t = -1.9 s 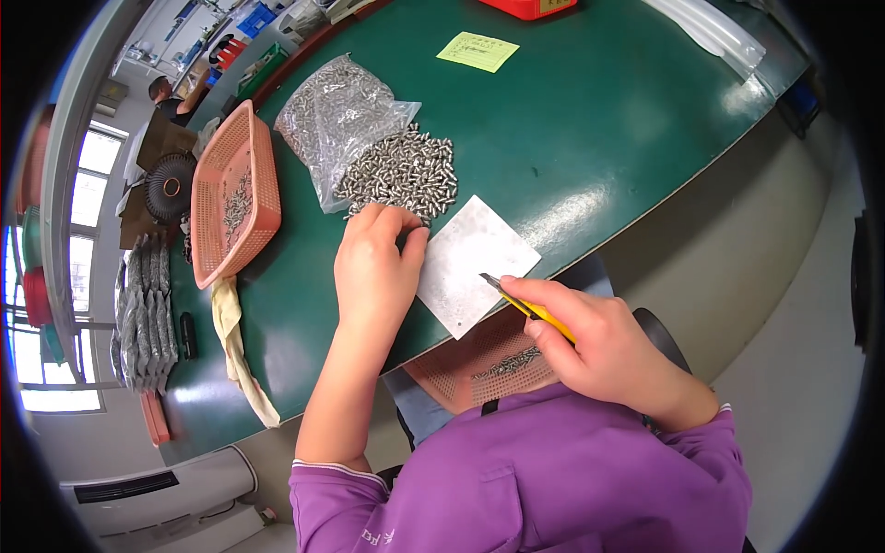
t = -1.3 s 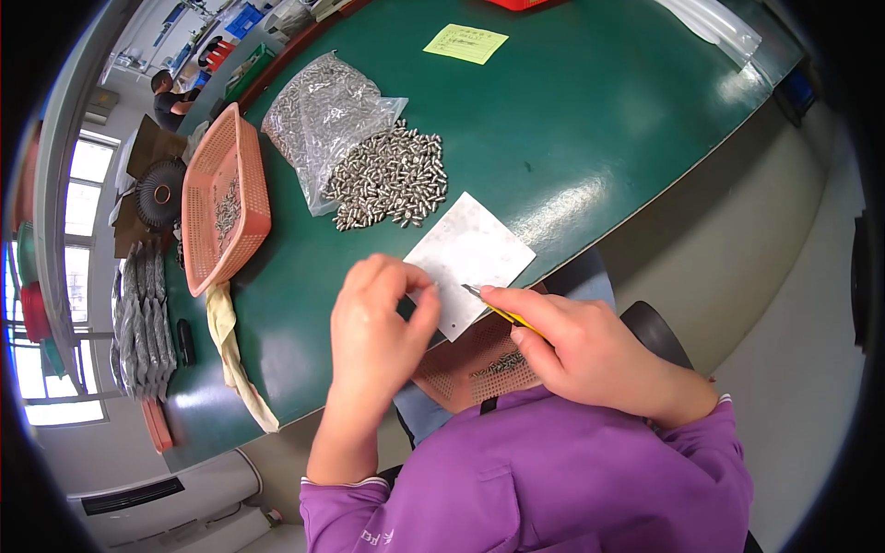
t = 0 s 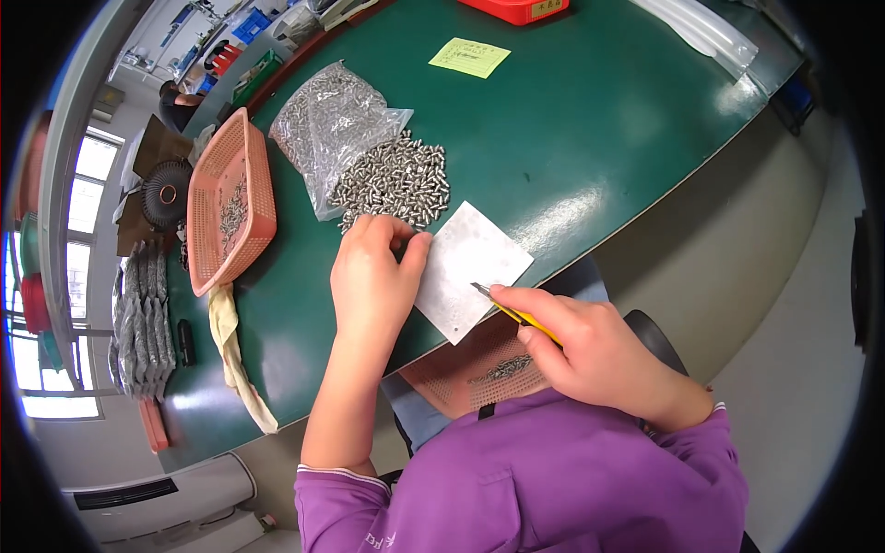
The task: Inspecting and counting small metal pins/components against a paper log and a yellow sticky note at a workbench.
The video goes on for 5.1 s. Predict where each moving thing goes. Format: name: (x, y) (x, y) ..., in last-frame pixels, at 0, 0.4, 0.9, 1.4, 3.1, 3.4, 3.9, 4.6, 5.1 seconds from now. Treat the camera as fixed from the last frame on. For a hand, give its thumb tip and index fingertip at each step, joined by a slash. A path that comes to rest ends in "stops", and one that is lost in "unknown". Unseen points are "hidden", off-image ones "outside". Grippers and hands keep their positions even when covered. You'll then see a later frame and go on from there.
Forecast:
yellow utility knife: (520, 315) (515, 317) (491, 325) (491, 328) (495, 321) (490, 324) (489, 319) (522, 316) (514, 315)
small metal pin: (419, 234) (428, 259) (456, 305) (457, 308) hidden hidden hidden hidden hidden
small metal pin: hidden hidden hidden hidden (387, 237) (387, 237) (387, 237) (391, 242) (407, 247)
left hand: (419, 242)/(405, 244) (421, 266)/(415, 265) (445, 313)/(438, 308) (446, 315)/(438, 309) (446, 311)/(437, 308) (447, 310)/(437, 312) (450, 314)/(442, 314) (384, 247)/(382, 243) (399, 263)/(395, 252)
right hand: (530, 332)/(500, 292) (524, 335)/(496, 292) (508, 350)/(482, 307) (511, 354)/(485, 307) (511, 341)/(484, 299) (509, 347)/(482, 306) (513, 343)/(482, 304) (529, 332)/(500, 292) (523, 333)/(492, 293)

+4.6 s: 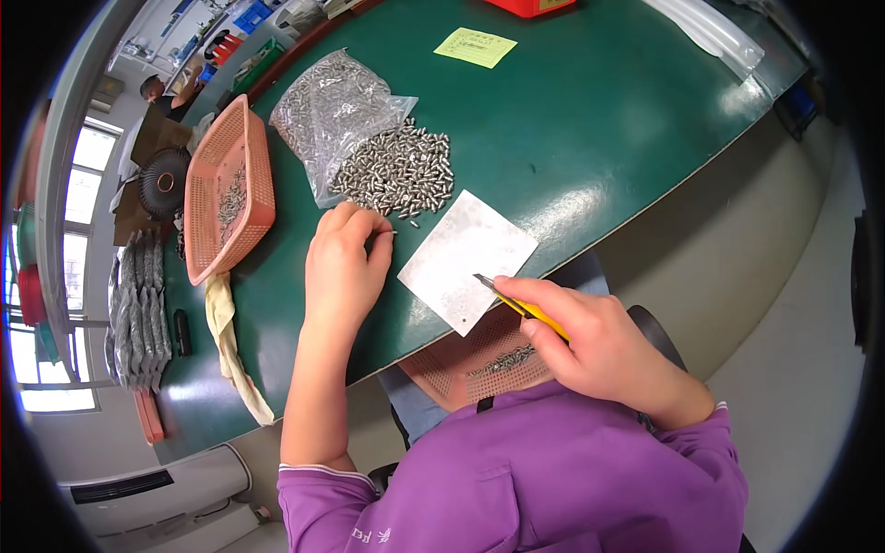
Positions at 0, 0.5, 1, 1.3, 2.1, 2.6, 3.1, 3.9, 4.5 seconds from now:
yellow utility knife: (526, 308) (517, 307) (520, 307) (509, 312) (495, 315) (513, 310) (531, 310) (499, 314) (507, 309)
small metal pin: (393, 231) (409, 237) (419, 227) (446, 283) (462, 288) (482, 331) hidden hidden hidden
small metal pin: hidden hidden hidden (418, 222) (418, 222) (418, 222) (414, 224) (464, 293) (477, 323)
left hand: (385, 236)/(383, 232) (399, 253)/(396, 242) (407, 235)/(408, 224) (432, 289)/(427, 281) (450, 301)/(440, 302) (467, 331)/(459, 326) (401, 228)/(403, 222) (454, 300)/(444, 297) (463, 321)/(459, 313)
right hand: (532, 325)/(503, 283) (526, 326)/(495, 285) (527, 326)/(500, 281) (523, 331)/(494, 292) (516, 339)/(487, 296) (524, 329)/(497, 284) (536, 328)/(509, 284) (517, 338)/(492, 296) (522, 328)/(495, 287)

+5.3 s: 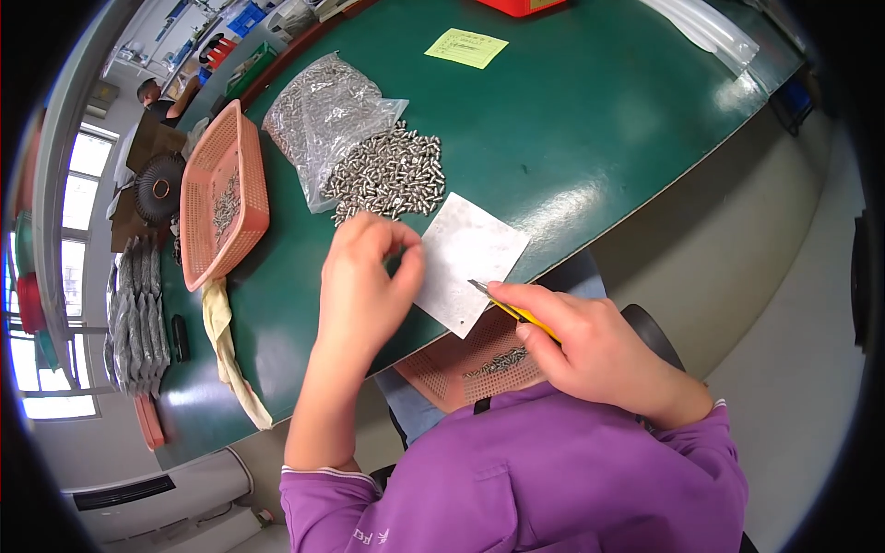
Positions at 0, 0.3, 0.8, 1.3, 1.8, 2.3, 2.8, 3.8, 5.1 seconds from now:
yellow utility knife: (519, 312) (495, 316) (487, 313) (491, 315) (484, 314) (527, 308) (517, 310) (479, 322) (502, 316)
small metal pin: (419, 243) (451, 292) (453, 295) (450, 291) (452, 294) hidden hidden hidden hidden
small metal pin: hidden hidden hidden hidden (393, 221) (393, 221) (405, 241) hidden (446, 302)
left hand: (413, 252)/(406, 246) (442, 301)/(434, 297) (443, 301)/(435, 301) (441, 298)/(434, 298) (442, 300)/(435, 300) (410, 278)/(405, 270) (398, 247)/(391, 246) unknown
right hand: (526, 330)/(497, 289) (509, 336)/(484, 296) (510, 335)/(479, 293) (509, 333)/(477, 295) (509, 339)/(475, 297) (533, 323)/(503, 279) (523, 328)/(492, 287) (508, 348)/(480, 301) (510, 335)/(481, 292)

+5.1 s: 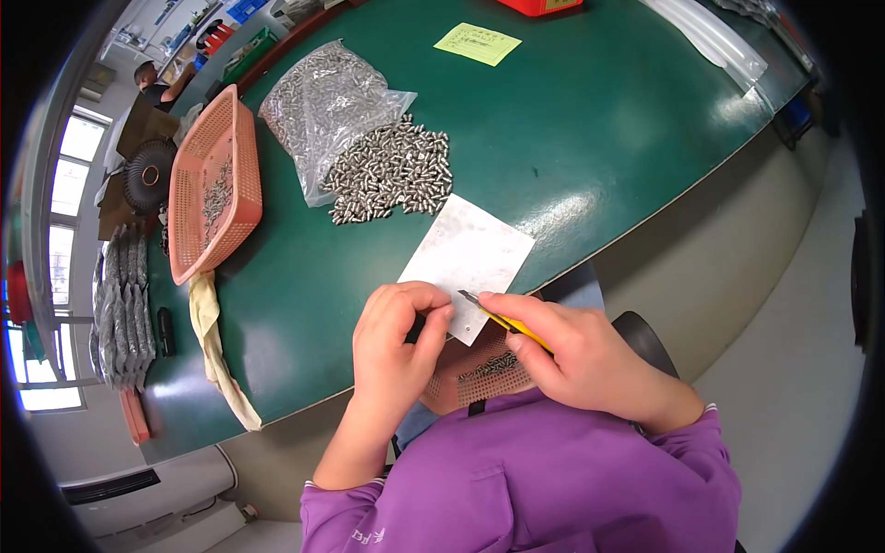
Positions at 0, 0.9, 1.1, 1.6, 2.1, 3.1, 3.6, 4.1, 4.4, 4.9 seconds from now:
yellow utility knife: (509, 322) (479, 332) (480, 332) (476, 335) (552, 281) (520, 191) (526, 191) (541, 189) stops
left hand: (444, 310)/(437, 301) (434, 320)/(430, 314) (433, 321)/(428, 314) (434, 323)/(430, 316) (477, 351)/(440, 289) (370, 223)/(367, 200) (367, 235)/(365, 220) (396, 243)/(394, 231) (406, 234)/(401, 226) (409, 236)/(404, 226)
right hand: (515, 341)/(489, 297) (504, 359)/(471, 316) (502, 363)/(472, 315) (510, 369)/(469, 318) (549, 307)/(531, 251) (521, 209)/(508, 150) (529, 209)/(518, 150) (544, 201)/(532, 148) stops

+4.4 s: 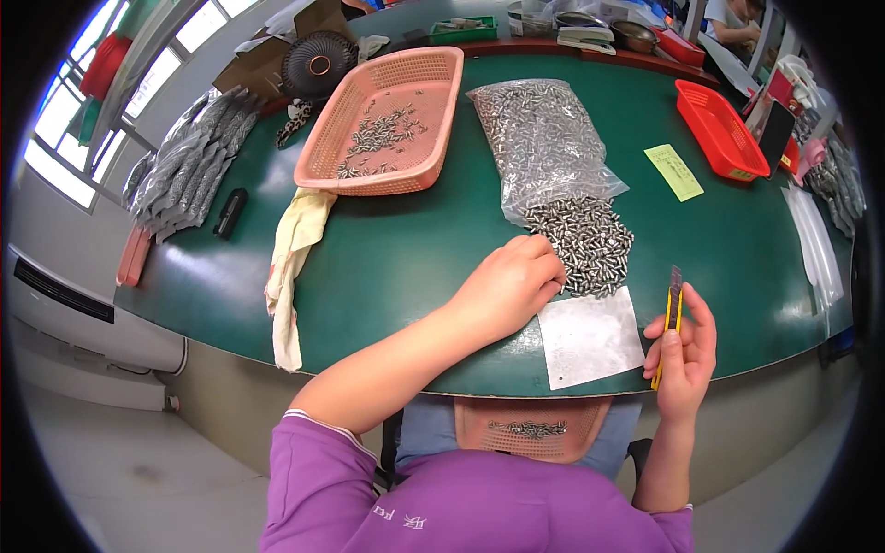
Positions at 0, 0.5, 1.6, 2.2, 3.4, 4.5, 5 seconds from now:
yellow utility knife: (672, 318) (671, 316) (578, 398) (569, 395) (602, 408) (563, 389) (563, 389)
small metal pin: hidden hidden hidden hidden (540, 271) (546, 362) (547, 361)
left hand: (552, 289)/(553, 281) (555, 292)/(557, 282) (537, 371)/(544, 358) (531, 369)/(536, 364) (531, 277)/(525, 266) (531, 363)/(534, 361) (534, 364)/(536, 361)
right hand: (669, 328)/(682, 284) (668, 328)/(680, 283) (576, 422)/(586, 375) (570, 425)/(573, 380) (593, 427)/(603, 379) (564, 422)/(568, 375) (567, 428)/(568, 374)

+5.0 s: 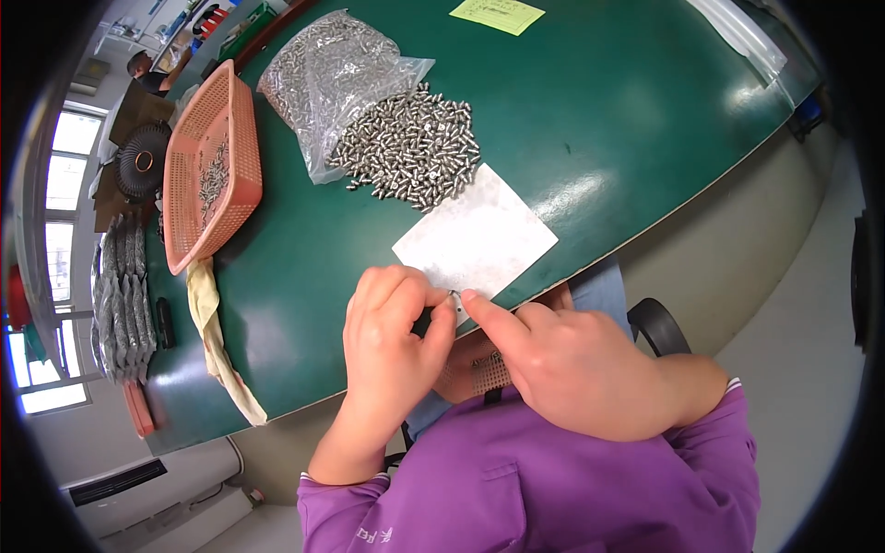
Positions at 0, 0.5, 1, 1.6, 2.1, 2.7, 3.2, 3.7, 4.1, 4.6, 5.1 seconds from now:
yellow utility knife: (481, 317) (527, 313) (527, 318) (497, 313) (479, 317) (476, 322) (484, 316) (478, 319) (491, 322) (539, 320) (498, 317)
small metal pin: hidden hidden (379, 207) (450, 294) (445, 298) (447, 299) (443, 297) (447, 299) (458, 327) hidden hidden
small metal pin: hidden hidden hidden (379, 206) (379, 206) (379, 206) (379, 206) (379, 206) (379, 206) (379, 203) (454, 301)
left hand: (441, 304)/(434, 303) (384, 231)/(379, 222) (372, 208)/(369, 199) (439, 302)/(440, 294) (433, 304)/(429, 299) (435, 304)/(431, 301) (433, 305)/(428, 302) (434, 305)/(429, 302) (447, 330)/(443, 320) (369, 203)/(370, 196) (434, 301)/(425, 299)
right hand: (513, 355)/(475, 298) (536, 335)/(505, 281) (536, 339)/(505, 285) (514, 342)/(486, 289) (508, 353)/(475, 299) (508, 357)/(468, 300) (506, 348)/(477, 297) (504, 355)/(471, 299) (515, 344)/(478, 296) (541, 341)/(513, 285) (518, 340)/(482, 295)

